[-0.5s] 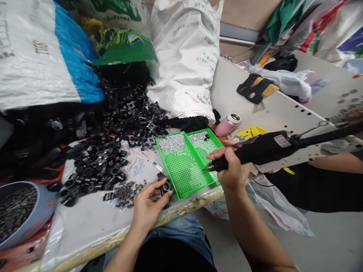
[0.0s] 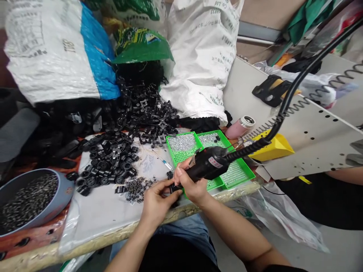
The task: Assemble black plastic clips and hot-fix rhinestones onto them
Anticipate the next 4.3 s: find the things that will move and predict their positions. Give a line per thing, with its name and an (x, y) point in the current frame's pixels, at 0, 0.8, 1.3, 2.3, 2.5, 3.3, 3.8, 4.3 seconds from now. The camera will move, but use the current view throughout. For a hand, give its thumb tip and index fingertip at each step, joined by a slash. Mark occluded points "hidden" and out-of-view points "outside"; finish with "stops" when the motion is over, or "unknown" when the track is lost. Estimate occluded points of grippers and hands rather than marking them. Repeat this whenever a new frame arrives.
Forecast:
black electric screwdriver: (208, 164) (264, 144) stops
black plastic clip assembly with round cap: (174, 189) (113, 260) hidden hidden hidden hidden hidden hidden
black plastic clip frame: hidden hidden (131, 135) (134, 155) (136, 165) (137, 169) (141, 171) (137, 160)
left hand: (180, 191)/(176, 182) outside/(112, 257) outside/(109, 256) (131, 158)/(135, 155) (137, 166)/(134, 160) (141, 179)/(140, 166) (146, 184)/(145, 176) (135, 179)/(133, 163)
right hand: (176, 168)/(180, 167) (242, 141)/(286, 131) (135, 135)/(128, 134) (143, 169)/(130, 170) (151, 157)/(146, 150) (144, 167)/(141, 168) (148, 164)/(146, 166) (153, 158)/(149, 148)

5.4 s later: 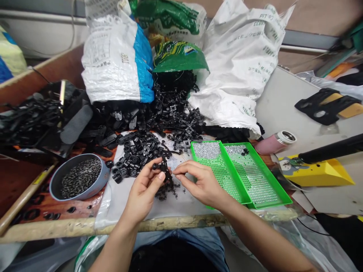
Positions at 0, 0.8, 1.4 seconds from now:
black plastic clip frame: (165, 172) (167, 175) (173, 177)
left hand: (164, 173)/(161, 159) (164, 173)/(158, 162) (176, 182)/(174, 171)
right hand: (178, 175)/(172, 175) (182, 181)/(177, 170) (184, 172)/(182, 170)

